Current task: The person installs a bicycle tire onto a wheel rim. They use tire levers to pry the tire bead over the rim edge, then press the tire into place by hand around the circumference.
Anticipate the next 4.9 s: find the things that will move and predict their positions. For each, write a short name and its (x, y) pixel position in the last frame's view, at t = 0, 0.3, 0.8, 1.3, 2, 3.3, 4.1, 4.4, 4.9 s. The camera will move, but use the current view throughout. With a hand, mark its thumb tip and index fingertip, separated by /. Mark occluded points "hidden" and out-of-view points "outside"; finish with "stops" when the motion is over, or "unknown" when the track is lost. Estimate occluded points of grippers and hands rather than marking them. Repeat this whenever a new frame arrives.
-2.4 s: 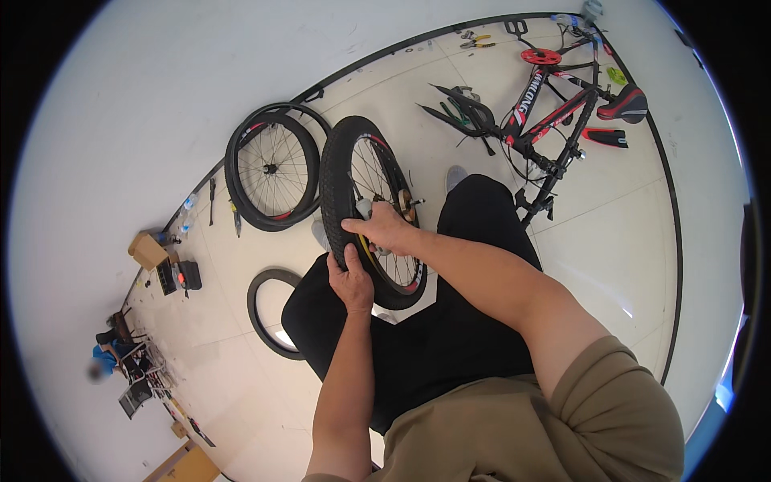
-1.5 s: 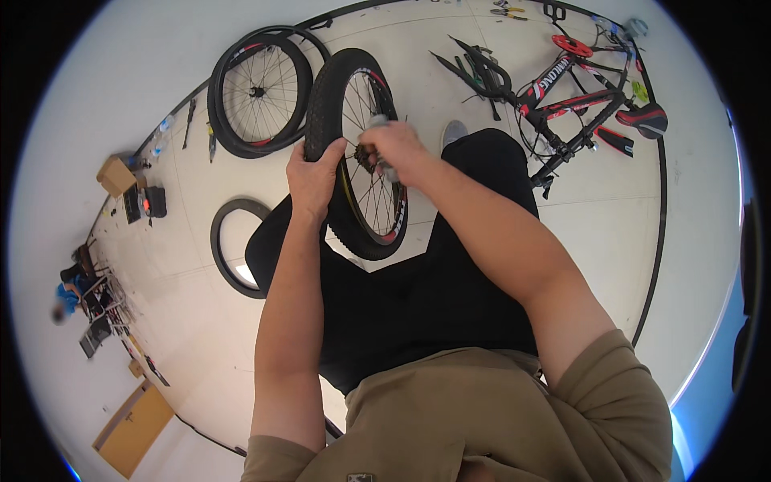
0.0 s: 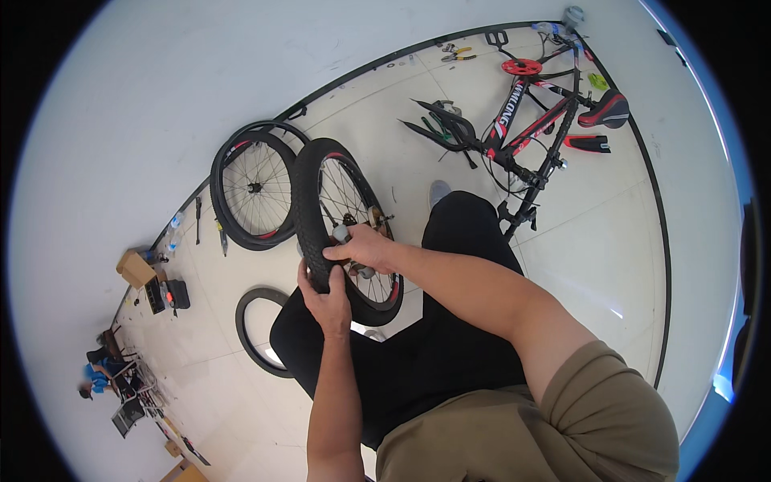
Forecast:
bicycle wheel with black knobby tire: (347, 231) (348, 239) (355, 233) (363, 233) (368, 243) stops
gray-handled prying tool: (345, 237) (349, 252) (391, 252) (396, 253) (386, 254) (375, 256) (373, 253) (376, 250) (378, 226)
left hand: (337, 266)/(309, 259) (331, 268)/(313, 263) (380, 266)/(347, 253) (386, 272)/(357, 255) (371, 274)/(350, 261) (368, 282)/(346, 270) (372, 281)/(349, 269) (373, 281)/(351, 268) (383, 282)/(370, 273)
right hand: (326, 252)/(327, 252) (331, 267)/(331, 268) (371, 241)/(365, 251) (376, 243)/(374, 249) (367, 252)/(369, 253) (355, 260)/(354, 260) (356, 257)/(355, 261) (358, 251)/(359, 254) (355, 225)/(358, 232)

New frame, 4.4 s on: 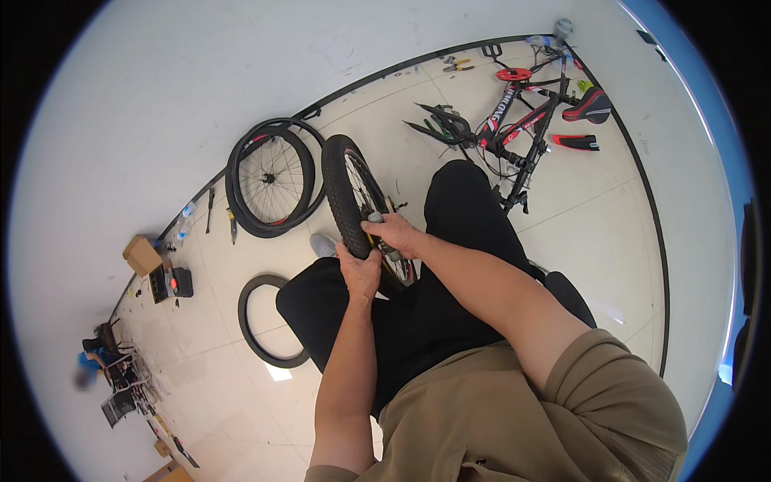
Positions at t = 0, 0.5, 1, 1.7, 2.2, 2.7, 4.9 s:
gray-handled prying tool: (378, 224) (381, 198) (363, 206) (366, 232) (373, 227) (372, 227) (368, 220)
left hand: (375, 249)/(355, 238) (384, 250)/(372, 243) (379, 252)/(366, 243) (364, 247)/(342, 243) (365, 248)/(347, 242) stops
right hand: (362, 223)/(362, 229) (361, 196)/(363, 204) (346, 204)/(348, 214) (352, 247)/(348, 241) (355, 240)/(351, 236) (355, 237)/(352, 234) (354, 231)/(353, 226)

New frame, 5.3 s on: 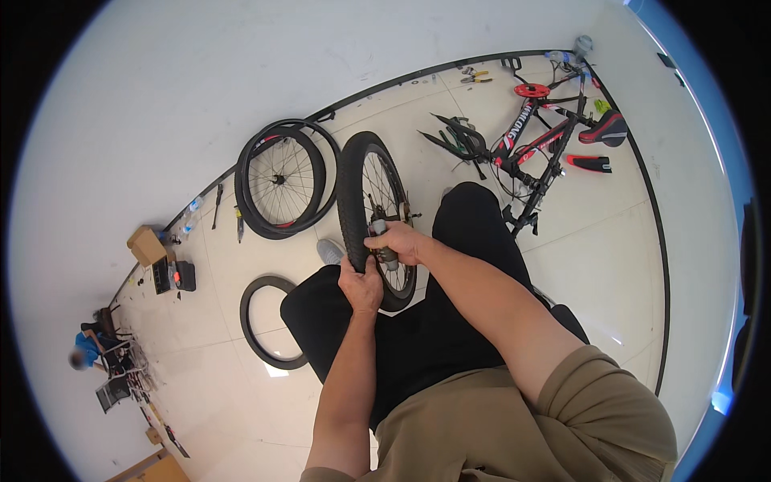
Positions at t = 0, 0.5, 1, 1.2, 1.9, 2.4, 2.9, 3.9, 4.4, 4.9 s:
gray-handled prying tool: (382, 234) (379, 238) (377, 241) (393, 220) (386, 220) (384, 220) (385, 221) (384, 231) (377, 221) (376, 221)
left hand: (371, 256)/(359, 251) (365, 235)/(338, 232) (360, 238)/(350, 240) (365, 240)/(353, 241) (375, 257)/(363, 254) (373, 256)/(361, 253) (357, 225)/(341, 223) (362, 231)/(332, 225) (360, 242)/(350, 242) (362, 244)/(357, 244)
right hand: (364, 240)/(366, 236) (364, 251)/(363, 243) (361, 255)/(361, 246) (376, 226)/(377, 223) (366, 218)/(369, 219) (364, 218)/(366, 219) (366, 219)/(369, 218) (372, 241)/(369, 233) (358, 220)/(356, 216) (355, 223)/(360, 221)

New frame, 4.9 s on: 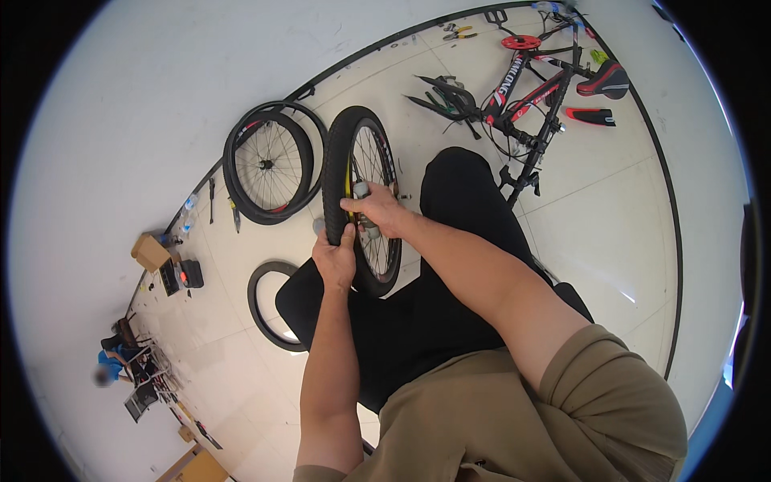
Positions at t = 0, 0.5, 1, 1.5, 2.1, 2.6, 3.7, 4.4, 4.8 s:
bicycle wheel with black knobby tire: (361, 201) (361, 203) (360, 203) (360, 202) (357, 204) (353, 204) (346, 200) (346, 214) (349, 210)
gray-handled prying tool: (363, 198) (361, 201) (361, 196) (380, 203) (356, 220) (365, 211) (414, 183) (397, 189) (407, 184)
left hand: (350, 224)/(346, 225) (360, 234)/(337, 224) (364, 252)/(348, 248) (366, 249)/(356, 246) (360, 251)/(348, 243) (356, 243)/(342, 239) (356, 243)/(342, 240) (347, 250)/(332, 246) (346, 233)/(335, 231)
right hand: (341, 203)/(347, 199) (341, 207)/(345, 203) (341, 202)/(345, 195) (361, 203)/(367, 209) (335, 218)/(337, 224) (346, 208)/(351, 218) (400, 180)/(404, 188) (382, 191)/(386, 196) (392, 187)/(398, 190)

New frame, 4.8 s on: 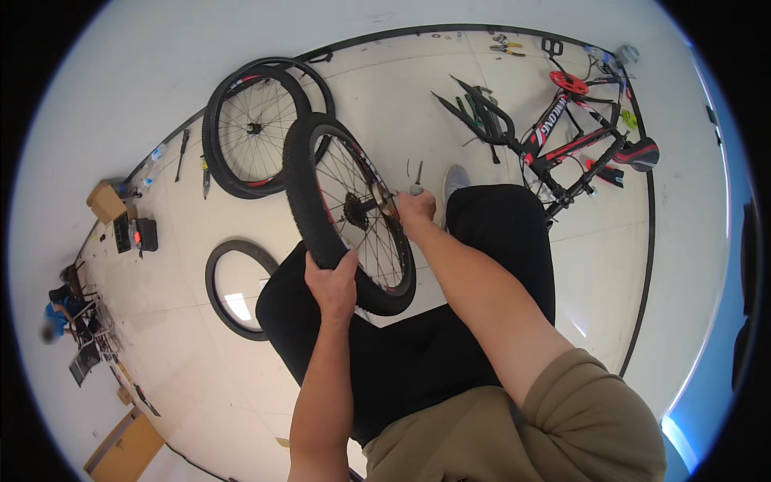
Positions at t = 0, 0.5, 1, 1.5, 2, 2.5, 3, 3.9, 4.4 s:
bicycle wheel with black knobby tire: (351, 213) (360, 223) (364, 220) (368, 220) (377, 208) (391, 191) (389, 192) (387, 181) (390, 181)
gray-handled prying tool: (416, 194) (387, 237) (400, 254) (399, 252) (413, 221) (422, 212) (421, 202) (420, 197) (431, 197)
left hand: (352, 249)/(336, 242) (374, 255)/(358, 240) (382, 251)/(369, 237) (385, 261)/(377, 238) (417, 273)/(372, 235) (414, 265)/(395, 250) (382, 274)/(348, 254) (370, 446)/(367, 445) (363, 424)/(362, 422)
right hand: (399, 194)/(404, 198) (364, 244)/(362, 242) (379, 258)/(375, 255) (379, 253)/(374, 252) (393, 214)/(384, 219) (405, 194)/(390, 202) (404, 184)/(387, 192) (404, 180)/(386, 189) (421, 177)/(401, 187)

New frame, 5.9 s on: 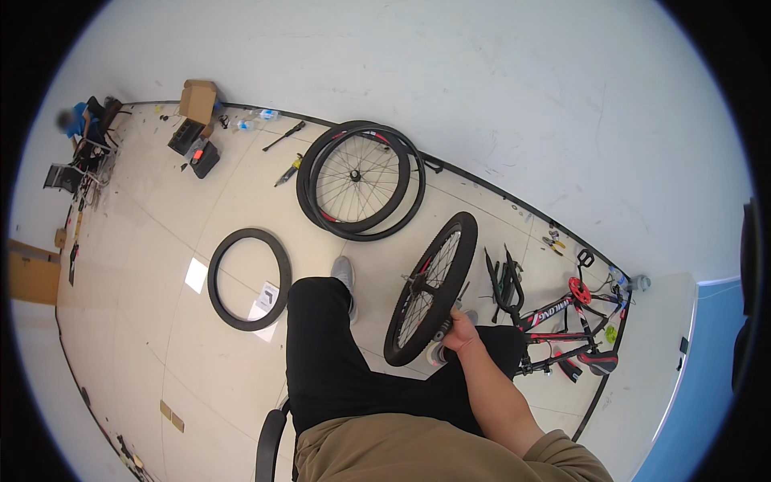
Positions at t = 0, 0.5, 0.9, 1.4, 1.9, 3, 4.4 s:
bicycle wheel with black knobby tire: (430, 289) (429, 290) (429, 290) (428, 290) (427, 291) (416, 304) (410, 309)
gray-handled prying tool: (452, 313) (450, 314) (449, 314) (448, 314) (447, 314) (414, 329) (415, 326)
left hand: (301, 442)/(300, 439) (302, 444)/(301, 440) (303, 447)/(303, 442) (302, 450)/(302, 444) (301, 454)/(302, 447) (408, 334)/(397, 314) (392, 348)/(391, 333)

